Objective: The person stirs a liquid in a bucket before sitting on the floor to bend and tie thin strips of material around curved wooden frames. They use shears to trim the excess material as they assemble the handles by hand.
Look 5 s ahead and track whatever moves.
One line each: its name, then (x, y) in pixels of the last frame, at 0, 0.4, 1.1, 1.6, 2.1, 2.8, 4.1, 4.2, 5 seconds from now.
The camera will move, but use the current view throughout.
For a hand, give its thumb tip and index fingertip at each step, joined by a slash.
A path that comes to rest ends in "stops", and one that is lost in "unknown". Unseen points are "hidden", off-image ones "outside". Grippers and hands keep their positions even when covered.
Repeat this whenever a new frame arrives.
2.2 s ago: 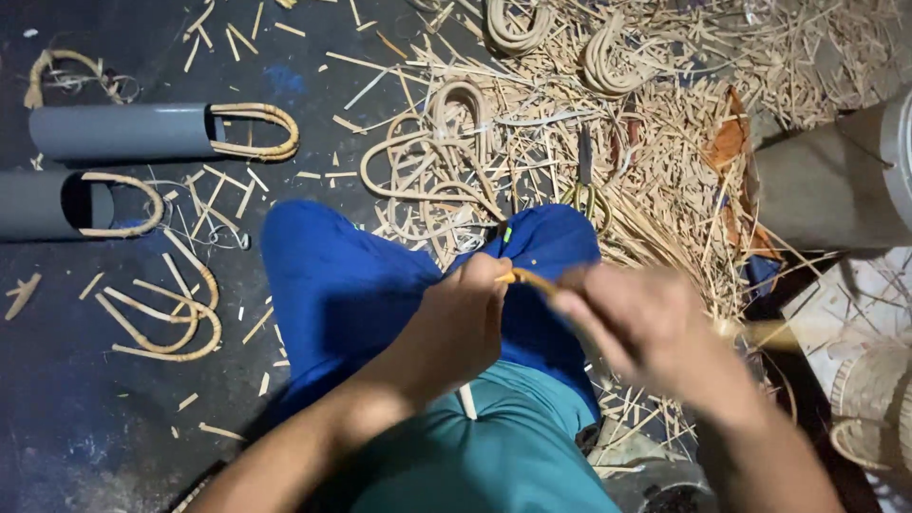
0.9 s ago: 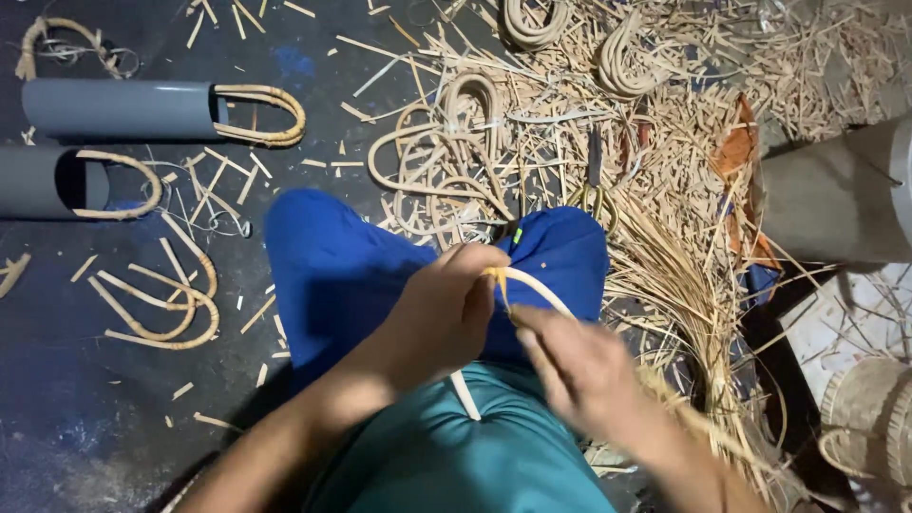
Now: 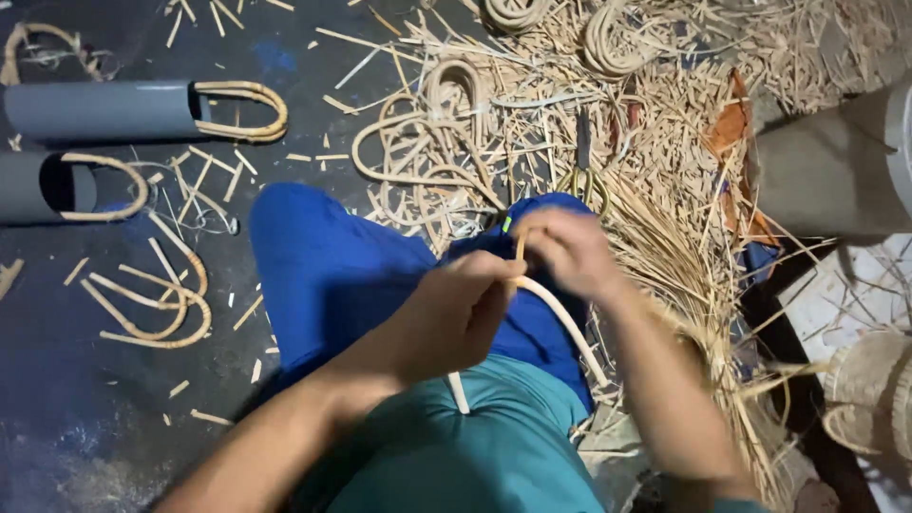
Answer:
U-shaped rattan handle: (499, 279) (493, 266) (507, 269) (502, 282) (505, 240) (468, 260) (470, 302) (472, 305) (508, 251)
thin yellow binding strip: (520, 251) (504, 282) (521, 276) (524, 284) (536, 285) (514, 249) (514, 241) (519, 235) (524, 284)
left hand: (505, 289)/(517, 275) (492, 262)/(503, 259) (505, 271)/(511, 268) (517, 277)/(519, 276) (509, 254)/(527, 233) (489, 221)/(509, 212) (501, 278)/(507, 278) (502, 283)/(503, 284) (526, 244)/(532, 230)
right hand: (524, 242)/(518, 240) (518, 333)/(512, 310) (544, 309)/(542, 291) (526, 264)/(531, 254) (553, 334)/(555, 321) (529, 291)/(502, 296) (536, 212)/(528, 213) (559, 199)/(545, 188) (544, 317)/(528, 312)

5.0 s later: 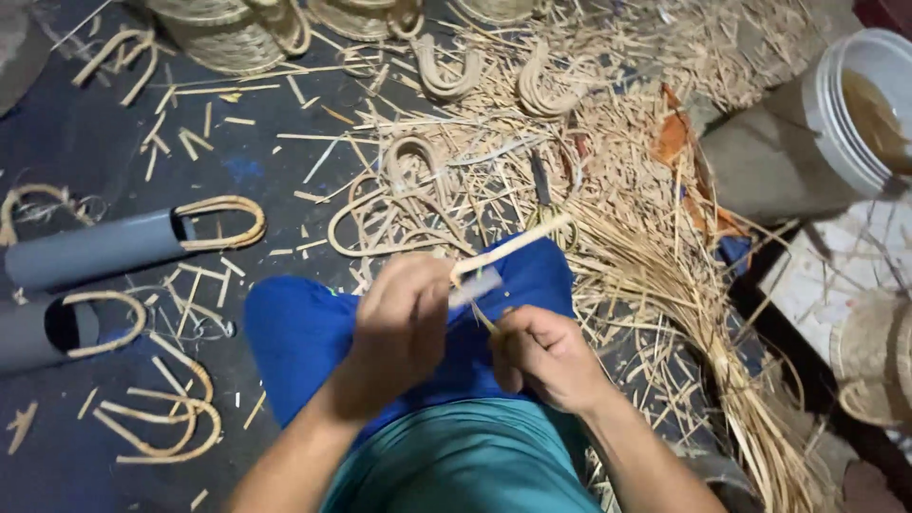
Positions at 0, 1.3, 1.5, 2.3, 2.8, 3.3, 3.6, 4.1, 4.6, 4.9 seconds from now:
U-shaped rattan handle: (435, 292) (443, 303) (446, 310) (448, 302) (438, 306) (434, 300) (441, 307) (463, 341) (434, 292) (438, 285)
thin yellow binding strip: (482, 316) (505, 279) (494, 315) (493, 317) (499, 335) (473, 306) (474, 308) (509, 308) (484, 308) (472, 297)
left hand: (451, 282)/(451, 269) (464, 287)/(470, 282) (475, 288)/(486, 280) (481, 312)/(486, 295) (484, 320)/(496, 299) (460, 301)/(464, 282) (466, 295)/(471, 279) (488, 341)/(492, 332) (473, 302)/(489, 284) (470, 295)/(485, 278)
right hand: (506, 342)/(492, 341) (543, 278)/(537, 272) (521, 352)/(510, 346) (506, 348)/(515, 344) (505, 294)/(503, 314) (488, 335)/(478, 338) (485, 344)/(482, 337) (527, 302)/(523, 293) (492, 346)/(484, 304) (487, 311)/(469, 304)

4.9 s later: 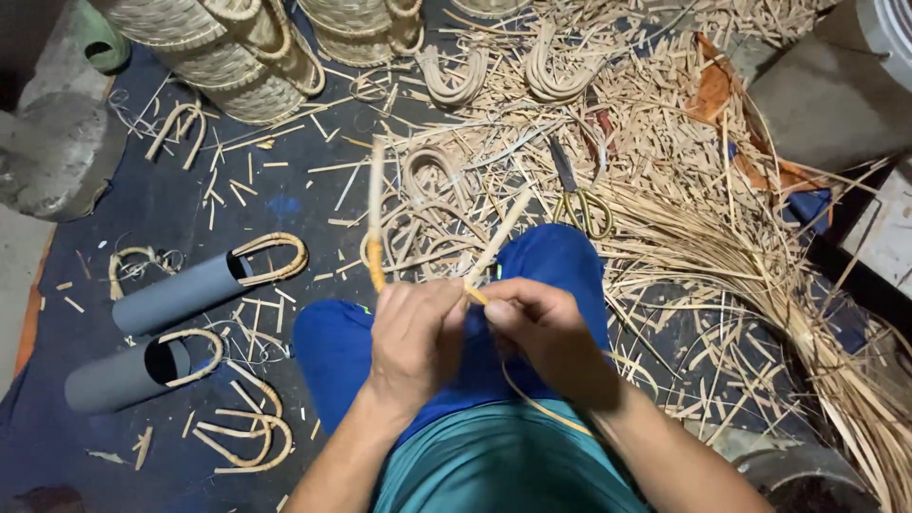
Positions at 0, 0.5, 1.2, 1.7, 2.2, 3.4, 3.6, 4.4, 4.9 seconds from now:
U-shaped rattan handle: (420, 296) (428, 281) (374, 360) (382, 353) (395, 358) (389, 355) (413, 360) (419, 362) (419, 366)
thin yellow binding strip: (479, 298) (486, 285) (413, 282) (412, 283) (434, 289) (415, 286) (435, 298) (437, 335) (448, 326)
shears with olive-gold handles: (570, 190) (570, 190) (555, 194) (570, 209) (545, 306) (605, 248) (618, 267) stops
left hand: (458, 300)/(461, 282) (444, 290)/(446, 271) (405, 315)/(413, 310) (403, 319)/(408, 313) (416, 326)/(424, 323) (412, 325)/(419, 321) (424, 335)/(430, 334) (427, 341)/(436, 333) (435, 343)/(445, 337)
right hand: (495, 310)/(479, 305) (519, 310)/(518, 295) (556, 228)/(572, 226) (572, 231)/(589, 234) (548, 337)/(534, 297) (585, 265)/(594, 251) (443, 318)/(456, 298) (449, 328)/(446, 308) (447, 327)/(453, 330)

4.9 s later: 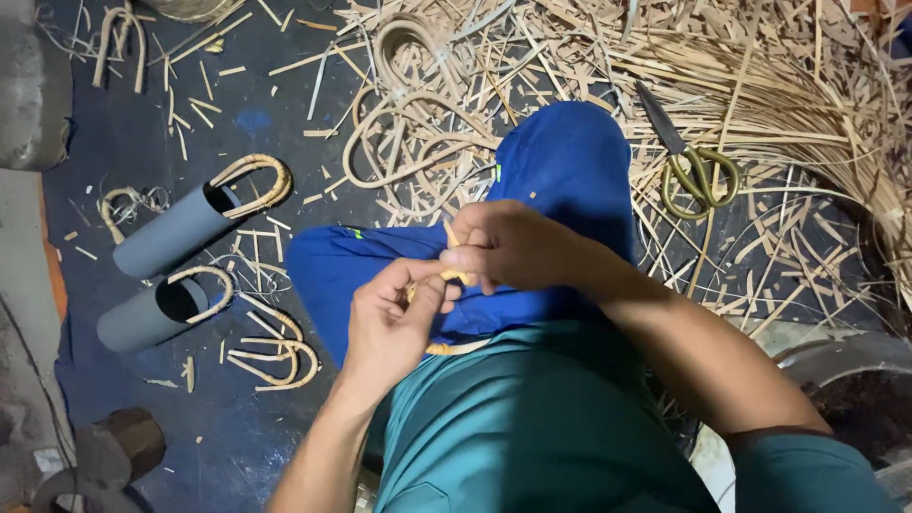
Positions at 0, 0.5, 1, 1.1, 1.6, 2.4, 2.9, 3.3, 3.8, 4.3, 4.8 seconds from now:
thin yellow binding strip: (453, 256) (455, 277) (455, 278) (455, 278) (459, 277) (450, 289) (456, 285) (449, 287) (452, 291) (448, 300) (455, 295)
left hand: (439, 279)/(452, 269) (434, 286)/(446, 277) (433, 287)/(444, 277) (433, 287)/(444, 277) (434, 289)/(447, 279) (432, 290)/(447, 279) (438, 291)/(452, 282) (432, 292)/(445, 282) (438, 298)/(450, 287) (435, 302)/(449, 290) (435, 302)/(436, 305)
right hand: (450, 261)/(461, 258) (470, 259)/(468, 268) (473, 266)/(474, 265) (470, 270)/(472, 267) (467, 266)/(465, 266) (460, 306)/(462, 283) (476, 272)/(463, 265) (468, 286)/(464, 278) (485, 304)/(475, 285) (478, 304)/(476, 291) (472, 304)/(467, 298)

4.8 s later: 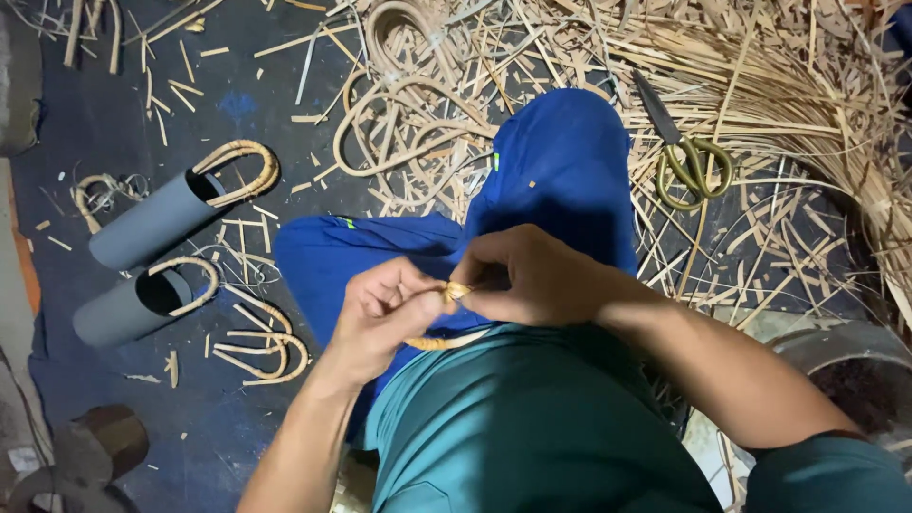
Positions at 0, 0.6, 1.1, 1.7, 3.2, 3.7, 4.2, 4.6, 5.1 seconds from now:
U-shaped rattan handle: (425, 313) (419, 301) (438, 324) (425, 320) (403, 319) (367, 258) (399, 233) (411, 233) (390, 363)
thin yellow binding strip: (452, 292) (439, 286) (451, 314) (432, 311) (408, 297) (364, 247) (393, 228) (413, 240) (381, 405)
left hand: (431, 299)/(432, 303) (455, 290)/(445, 286) (466, 316)/(452, 316) (443, 310)/(441, 302) (415, 293)/(412, 283) (358, 277)/(329, 283) (397, 293)/(356, 289) (333, 331)/(320, 304) (364, 405)/(379, 402)
right hand: (470, 302)/(464, 295) (475, 293)/(475, 283) (473, 301)/(494, 303) (456, 313)/(474, 313) (433, 304)/(432, 300) (420, 290)/(394, 259) (425, 237)/(423, 256) (416, 265)/(427, 276) (401, 405)/(428, 384)

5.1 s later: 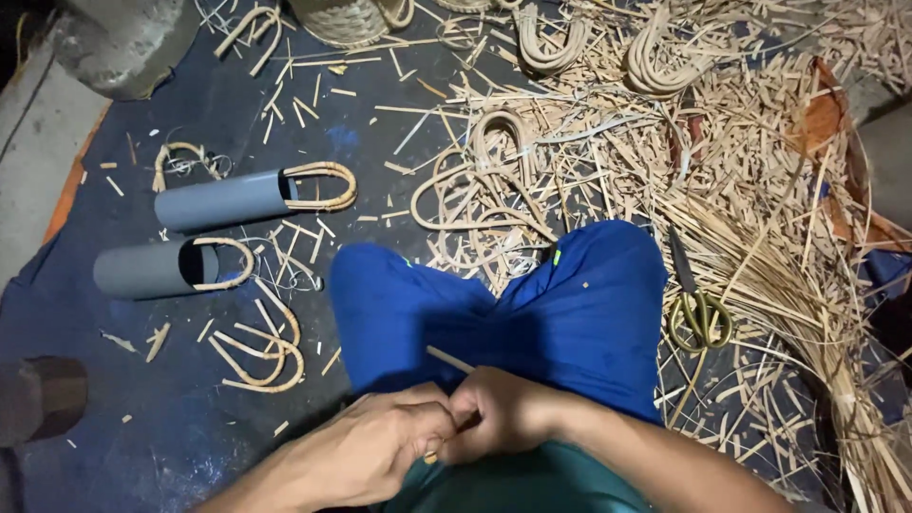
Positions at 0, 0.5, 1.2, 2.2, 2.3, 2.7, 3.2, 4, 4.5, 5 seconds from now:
U-shaped rattan handle: (453, 413) (474, 409) (483, 400) (519, 426) (536, 384) (497, 341) (515, 341) (464, 311) (397, 350) (398, 378)
thin yellow binding strip: (435, 450) hidden hidden (519, 426) (543, 394) (512, 351) (542, 344) (468, 314) hidden hidden
left hand: (426, 443)/(439, 445) (428, 454)/(454, 445) (451, 432)/(457, 416) (492, 438)/(504, 408) (539, 370)/(544, 324) (548, 349)/(540, 322) (551, 356)/(539, 335) (450, 305)/(449, 286) (347, 291)/(371, 317) (352, 316)/(371, 352)
right hand: (449, 457)/(475, 447) (487, 472)/(496, 460) (505, 438)/(525, 423) (530, 445)/(556, 458) (538, 386)/(560, 412) (577, 296)/(551, 306) (542, 280)/(520, 280) (469, 333)/(471, 319) (382, 368)/(397, 362) (414, 399)/(421, 394)

